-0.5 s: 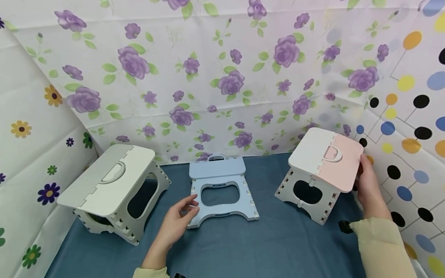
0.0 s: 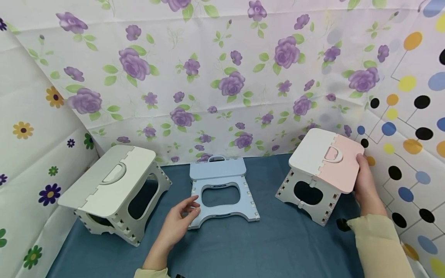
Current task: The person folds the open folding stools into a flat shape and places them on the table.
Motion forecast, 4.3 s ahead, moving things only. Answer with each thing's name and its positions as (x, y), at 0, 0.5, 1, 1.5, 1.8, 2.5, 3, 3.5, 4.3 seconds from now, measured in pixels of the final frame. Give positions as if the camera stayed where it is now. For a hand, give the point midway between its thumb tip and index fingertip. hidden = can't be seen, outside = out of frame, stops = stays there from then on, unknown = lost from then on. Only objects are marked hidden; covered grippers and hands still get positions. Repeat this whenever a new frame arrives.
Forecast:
pink and white folding stool: (321, 172) (321, 173) (319, 175) (317, 175) (316, 176) (315, 177) (314, 178) stops
left hand: (198, 200) (198, 200) (208, 204) (221, 204) (230, 205) (259, 207) (274, 204) (281, 203) (284, 205)

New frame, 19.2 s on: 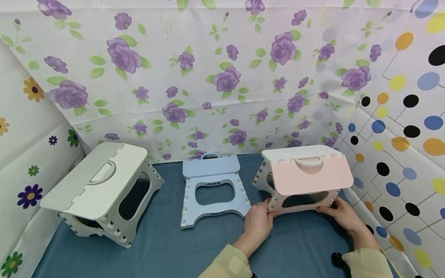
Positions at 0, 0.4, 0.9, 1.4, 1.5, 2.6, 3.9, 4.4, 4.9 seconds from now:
pink and white folding stool: (304, 178) (304, 179) (304, 179) (304, 180) (304, 180) (304, 181) (307, 184) (311, 186) (311, 186)

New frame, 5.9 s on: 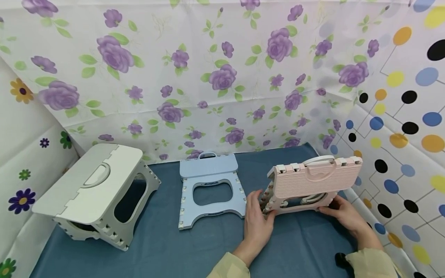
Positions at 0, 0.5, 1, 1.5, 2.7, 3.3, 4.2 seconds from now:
pink and white folding stool: (309, 184) (310, 184) (310, 182) (308, 182) (306, 180) (305, 180) (293, 174)

